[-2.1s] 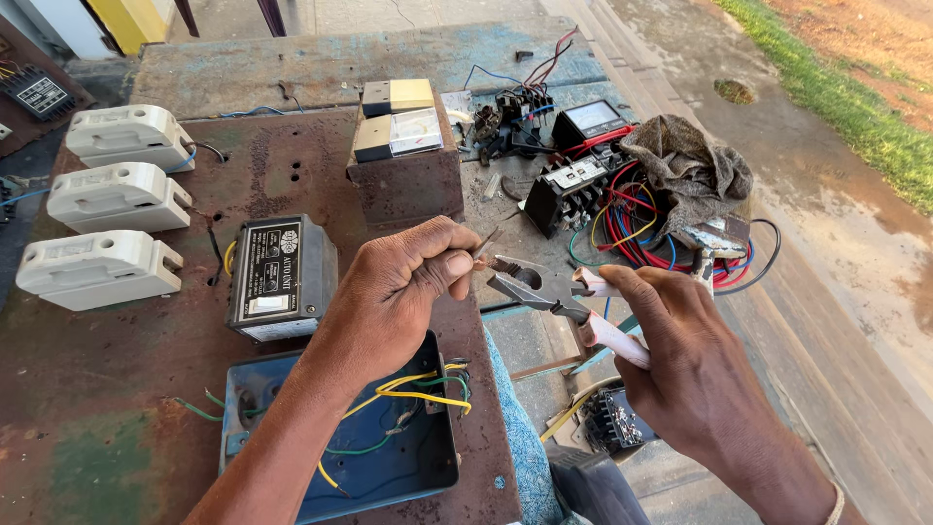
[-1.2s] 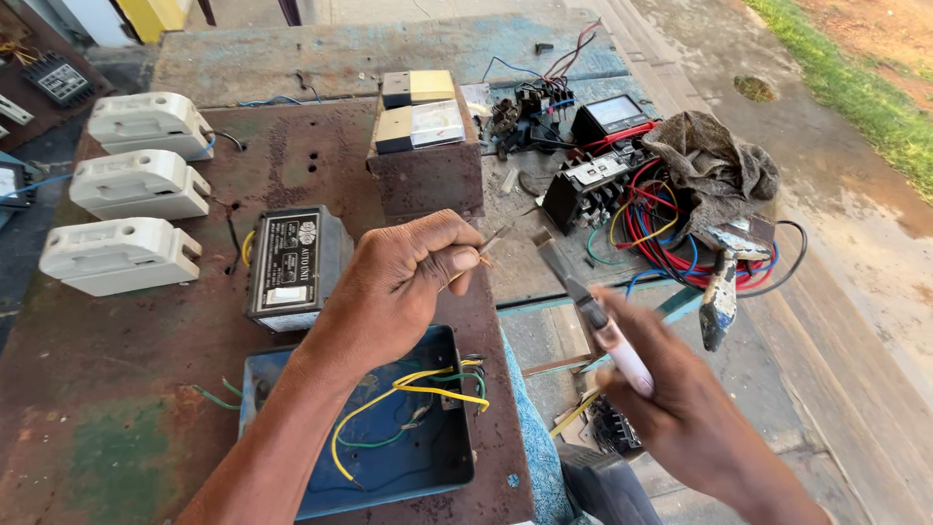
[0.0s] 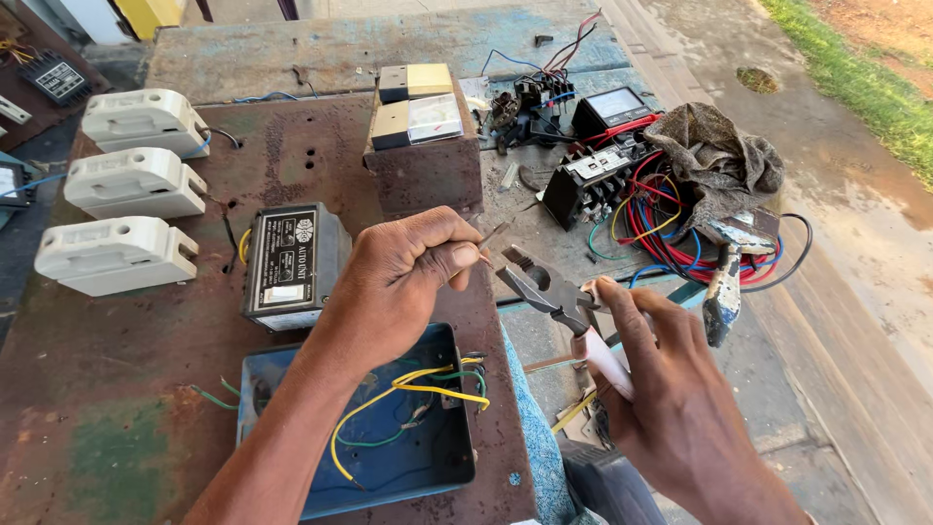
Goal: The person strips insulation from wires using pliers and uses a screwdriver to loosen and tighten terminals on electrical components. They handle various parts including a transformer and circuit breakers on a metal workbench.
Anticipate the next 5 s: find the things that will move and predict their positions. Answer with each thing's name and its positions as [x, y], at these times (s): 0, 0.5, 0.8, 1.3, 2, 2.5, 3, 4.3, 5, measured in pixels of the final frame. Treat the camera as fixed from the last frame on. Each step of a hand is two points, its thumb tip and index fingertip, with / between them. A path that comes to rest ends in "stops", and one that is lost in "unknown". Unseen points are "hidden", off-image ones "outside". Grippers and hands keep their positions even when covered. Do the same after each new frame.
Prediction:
pliers with pale pink handles: [586, 324] [574, 345] [579, 362] [572, 312] [577, 329] [564, 311] [557, 313] [490, 240] [498, 243]
screwdriver with green handle and yellow shaft: [483, 241] [491, 246] [491, 243] [478, 237] [467, 236] [473, 231] [422, 254] [423, 257] [438, 262]
black wire with stripped copper end: [484, 258] [486, 259] [489, 264] [478, 250] [470, 251] [472, 241] [453, 215] [424, 207] [434, 204]
left hand: [474, 249]/[482, 258] [478, 257]/[479, 259] [480, 257]/[483, 266] [465, 241]/[470, 258] [459, 237]/[465, 255] [464, 239]/[471, 253] [439, 210]/[454, 217] [404, 202]/[424, 202] [424, 206]/[438, 216]
right hand: [595, 370]/[607, 283] [607, 383]/[607, 304] [603, 443]/[547, 384] [583, 358]/[603, 268] [579, 391]/[553, 350] [581, 358]/[588, 277] [560, 389]/[522, 329] [489, 262]/[520, 193] [500, 259]/[514, 205]

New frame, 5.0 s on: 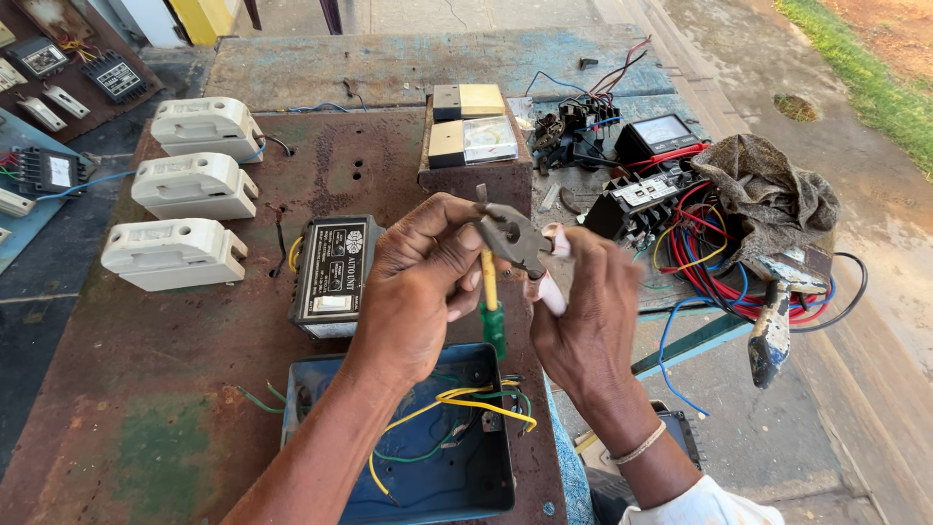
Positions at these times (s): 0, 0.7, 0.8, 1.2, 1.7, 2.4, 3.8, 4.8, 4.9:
pliers with pale pink handles: [542, 265] [614, 302] [613, 302] [618, 301] [622, 302] [612, 336] [634, 314] stops
screwdriver with green handle and yellow shaft: [490, 284] [485, 263] [483, 262] [497, 264] [503, 271] hidden [590, 270] [597, 246] [597, 246]
black wire with stripped copper end: [488, 226] [497, 223] [500, 228] [515, 246] [518, 254] hidden [492, 238] [497, 280] [495, 278]
left hand: [478, 228]/[492, 238] [484, 223]/[499, 230] [487, 227]/[503, 228] [504, 241]/[521, 241] [510, 250]/[525, 249] [506, 237]/[521, 243] [455, 191]/[468, 200] [466, 214]/[525, 222] [469, 215]/[529, 228]
right hand: [544, 282]/[564, 229] [586, 347]/[587, 326] [605, 342]/[613, 309] [621, 341]/[639, 269] [646, 334]/[663, 268] [640, 372]/[591, 352] [598, 296]/[597, 286] [504, 292]/[504, 271] [514, 294]/[505, 274]

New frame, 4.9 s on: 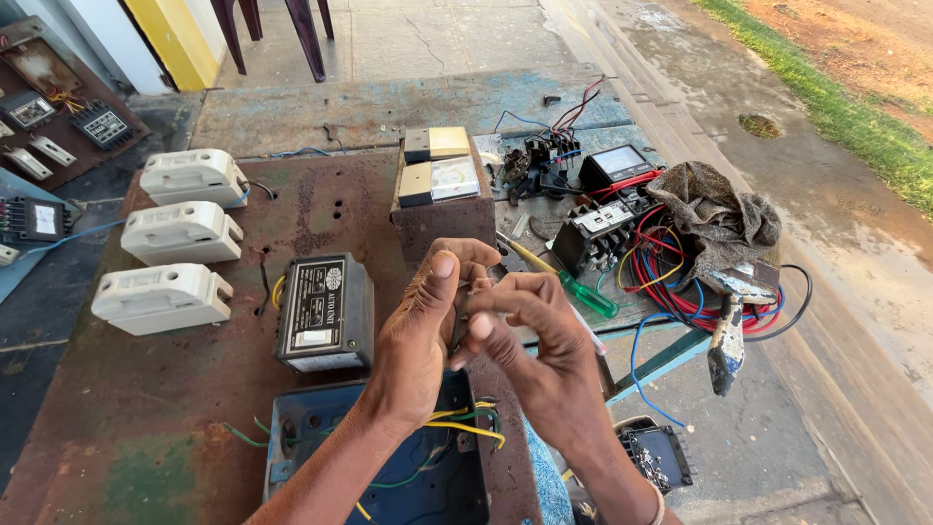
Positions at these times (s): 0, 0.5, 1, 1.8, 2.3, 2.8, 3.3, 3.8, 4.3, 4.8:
black wire with stripped copper end: [462, 309] [459, 302] [508, 268] [456, 149] [454, 230] stops
rusty metal bracket with panel meters: [442, 194] [442, 194] [457, 164] [435, 43] [432, 44] [434, 38] stops
left hand: [432, 255]/[492, 262] [462, 274]/[459, 196] [432, 223]/[456, 159] [425, 55]/[414, 23] [420, 52]/[412, 23] [421, 49]/[412, 15] [419, 44]/[409, 17] [421, 49]/[410, 16] [423, 43]/[412, 18] [421, 41]/[410, 20]
right hand: [480, 324]/[472, 305] [503, 408]/[479, 358] [573, 207]/[545, 198] [452, 82]/[436, 97] [451, 75]/[429, 91] [434, 78]/[424, 83] [451, 72]/[429, 83] [440, 74]/[429, 78] [442, 80]/[433, 82] [451, 76]/[431, 84]

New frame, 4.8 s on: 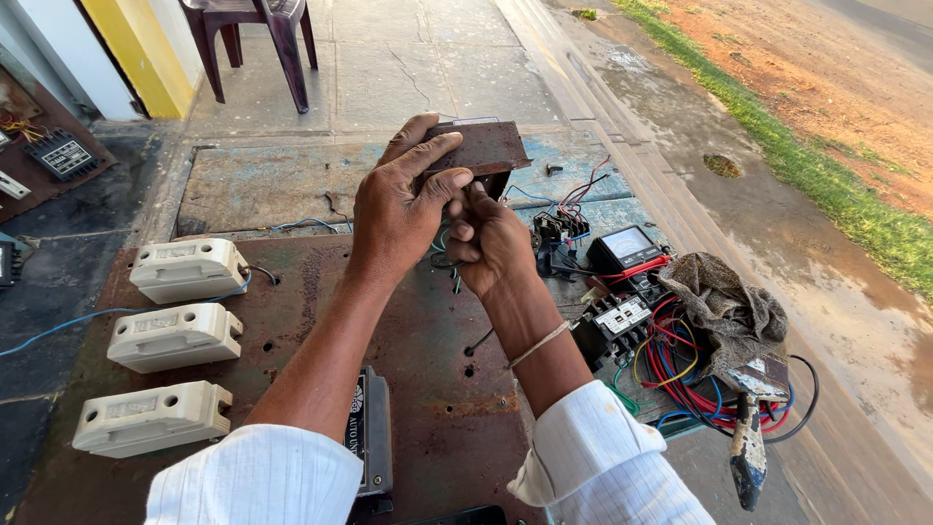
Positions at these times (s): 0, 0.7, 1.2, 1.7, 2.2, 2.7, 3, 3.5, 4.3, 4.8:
black wire with stripped copper end: [481, 340] [482, 337] [483, 336] [489, 330] [493, 325] [493, 326] [494, 325] [456, 333] [462, 297] [464, 268]
left hand: [469, 172]/[453, 143] [470, 176]/[454, 145] [471, 176]/[455, 144] [471, 178]/[456, 146] [470, 179]/[455, 145] [473, 180]/[456, 146] [471, 179]/[456, 146] [471, 179]/[454, 146] [469, 179]/[456, 142] [453, 218]/[466, 140]
right hand: [485, 185]/[464, 192] [469, 188]/[461, 196] [480, 187]/[468, 190] [481, 188]/[472, 192] [478, 192]/[469, 192] [479, 192]/[470, 196] [479, 192]/[470, 195] [422, 276]/[428, 285] [506, 229]/[483, 228] [466, 213]/[451, 225]

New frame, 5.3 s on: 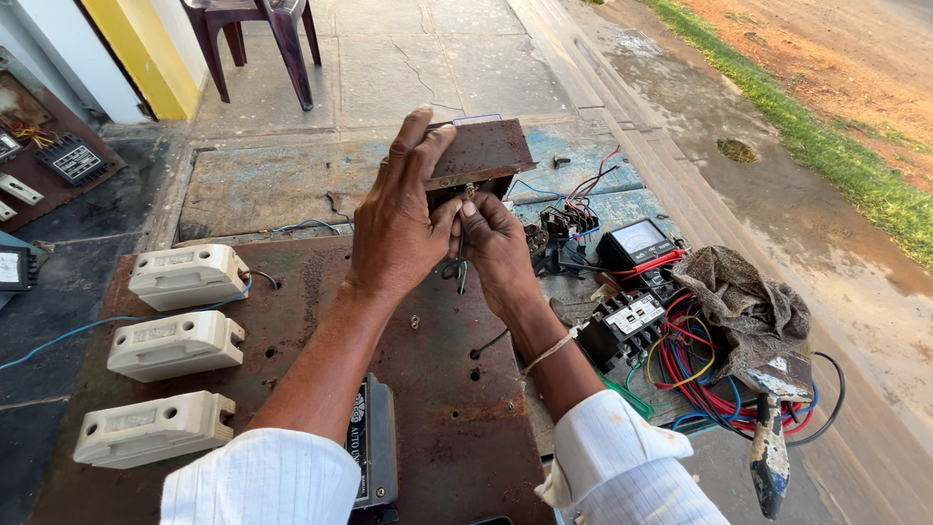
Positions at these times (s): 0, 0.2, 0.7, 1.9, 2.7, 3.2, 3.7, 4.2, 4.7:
black wire with stripped copper end: [461, 265] [463, 264] [494, 339] [487, 341] [478, 262] [507, 290] [505, 285] stops
left hand: [464, 203]/[449, 130] [467, 204]/[444, 134] [472, 198]/[439, 135] [469, 189]/[437, 132] [461, 190]/[440, 132] [458, 218]/[433, 131] [466, 203]/[430, 127] stops
right hand: [465, 203]/[452, 214] [472, 202]/[458, 210] [477, 203]/[468, 211] [474, 219]/[499, 216] [482, 207]/[494, 197] [477, 200]/[487, 200] [481, 194]/[483, 194] [480, 194]/[489, 187] [479, 197]/[482, 186]

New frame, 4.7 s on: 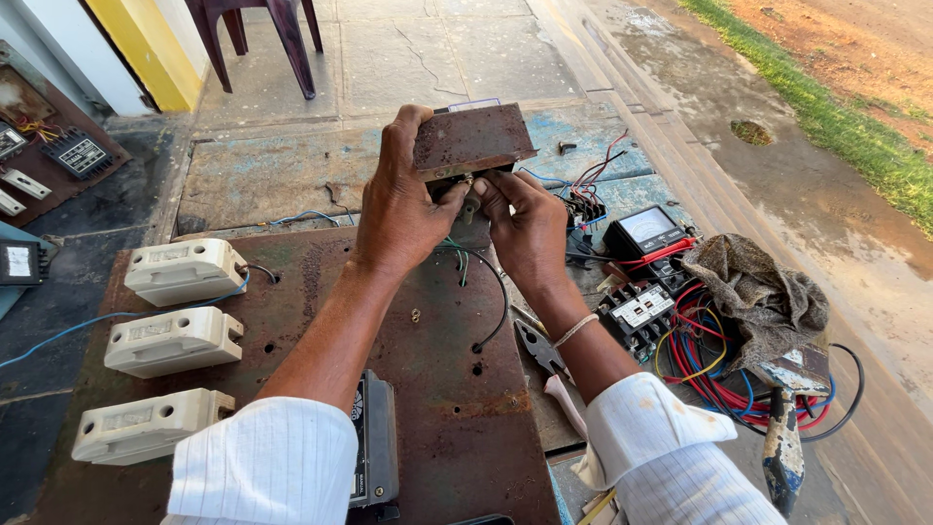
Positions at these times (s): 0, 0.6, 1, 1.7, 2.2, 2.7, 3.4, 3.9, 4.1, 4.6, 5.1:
black wire with stripped copper end: [500, 280] [496, 280] [488, 271] [494, 277] [492, 277] [487, 338] [493, 336] [493, 331] [495, 331] [499, 280] [495, 332]
right hand: [477, 184]/[480, 173] [482, 193]/[489, 191] [411, 321]/[413, 308] [417, 317]/[420, 312] [375, 331]/[363, 326] [471, 266]/[447, 254] [478, 183]/[480, 182] stops

